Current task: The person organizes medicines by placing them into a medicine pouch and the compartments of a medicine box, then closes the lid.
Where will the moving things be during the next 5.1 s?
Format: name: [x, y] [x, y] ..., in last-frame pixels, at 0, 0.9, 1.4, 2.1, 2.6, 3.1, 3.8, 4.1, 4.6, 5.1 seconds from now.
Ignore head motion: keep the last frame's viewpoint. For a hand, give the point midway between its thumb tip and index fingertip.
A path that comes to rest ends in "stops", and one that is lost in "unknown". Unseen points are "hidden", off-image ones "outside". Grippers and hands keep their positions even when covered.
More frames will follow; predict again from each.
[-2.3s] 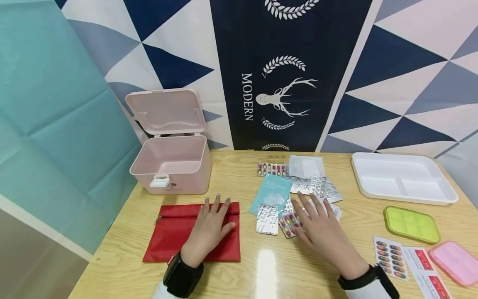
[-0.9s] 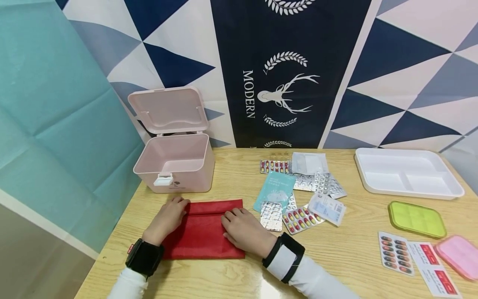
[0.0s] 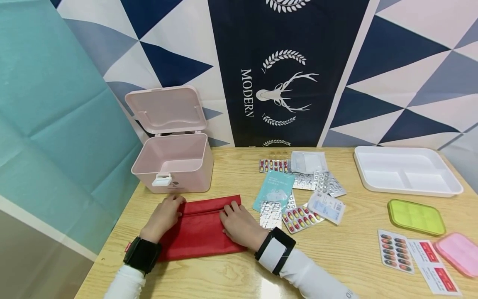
red zippered pouch: [201, 228] [199, 235] [196, 236] [190, 226] [190, 215] [198, 206] [207, 205] [211, 203] [212, 203] [216, 203]
left hand: [191, 207] [186, 209] [182, 209] [171, 206] [167, 204] [173, 200] [190, 195] [198, 196] [198, 191] [201, 192]
right hand: [229, 221] [226, 222] [218, 224] [215, 224] [222, 213] [234, 201] [248, 194] [250, 193] [255, 196] [257, 194]

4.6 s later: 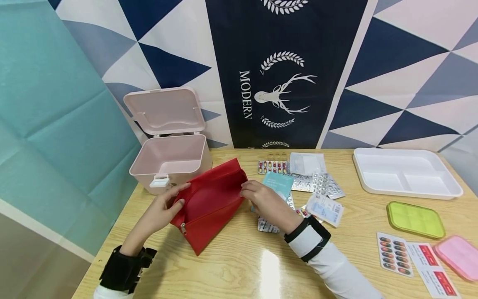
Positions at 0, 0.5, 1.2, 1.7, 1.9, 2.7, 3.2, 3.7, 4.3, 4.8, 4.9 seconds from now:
left hand: [196, 193] [199, 193] [202, 196] [203, 197] [205, 198] [200, 194] [204, 195] stops
right hand: [253, 197] [255, 196] [273, 197] [246, 194] [236, 195] [248, 203] [249, 194] [273, 207] [280, 224] [277, 217] [276, 217]

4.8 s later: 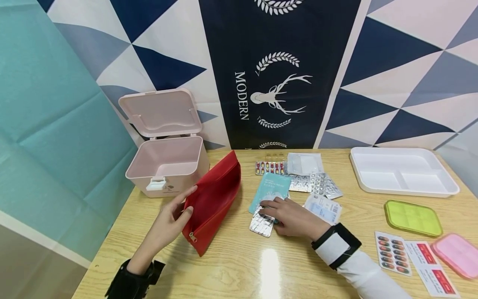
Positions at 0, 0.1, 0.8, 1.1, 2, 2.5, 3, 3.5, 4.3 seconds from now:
silver foil blister pack: [262, 222] [262, 222] [253, 210] [248, 192] [230, 195] hidden hidden hidden hidden
right hand: [275, 218] [274, 218] [269, 206] [267, 189] [242, 187] [244, 190] [261, 187] [291, 207] [298, 228]

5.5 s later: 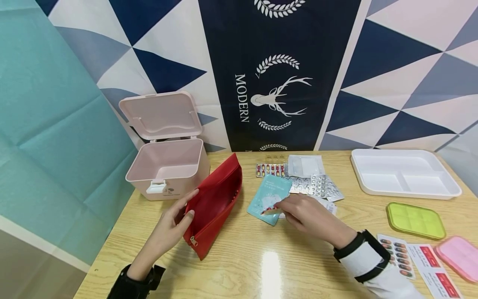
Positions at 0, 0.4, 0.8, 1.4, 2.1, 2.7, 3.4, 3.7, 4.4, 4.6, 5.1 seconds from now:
red and yellow capsule blister pack: [273, 210] [254, 195] [231, 194] [223, 202] [226, 208] [229, 202] stops
right hand: [289, 211] [269, 193] [246, 188] [232, 197] [237, 201] [246, 193] [278, 195] [284, 200] [281, 205] stops

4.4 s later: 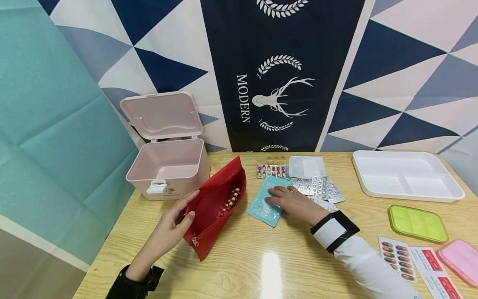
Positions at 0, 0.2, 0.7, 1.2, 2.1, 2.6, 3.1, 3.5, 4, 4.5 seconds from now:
teal sachet: [268, 201] [268, 201] [264, 200] [265, 197] [266, 191] [256, 189] [240, 193] [224, 203] [216, 214] [215, 215]
right hand: [281, 206] [281, 206] [281, 204] [284, 195] [289, 184] [282, 180] [262, 181] [244, 191] [235, 200] [231, 202]

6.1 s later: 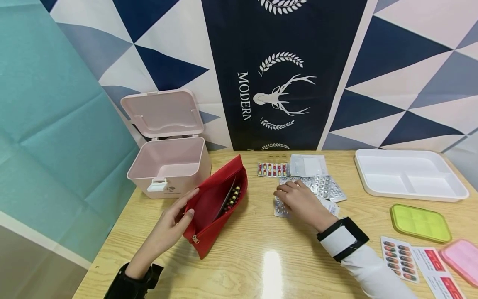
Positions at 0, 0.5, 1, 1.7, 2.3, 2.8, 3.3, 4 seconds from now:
small silver tablet blister pack: [281, 207] [282, 207] [283, 207] [277, 212] [261, 193] [238, 197] [231, 202] [233, 205]
right hand: [289, 196] [289, 204] [288, 206] [291, 206] [275, 188] [250, 190] [242, 196] [240, 195]

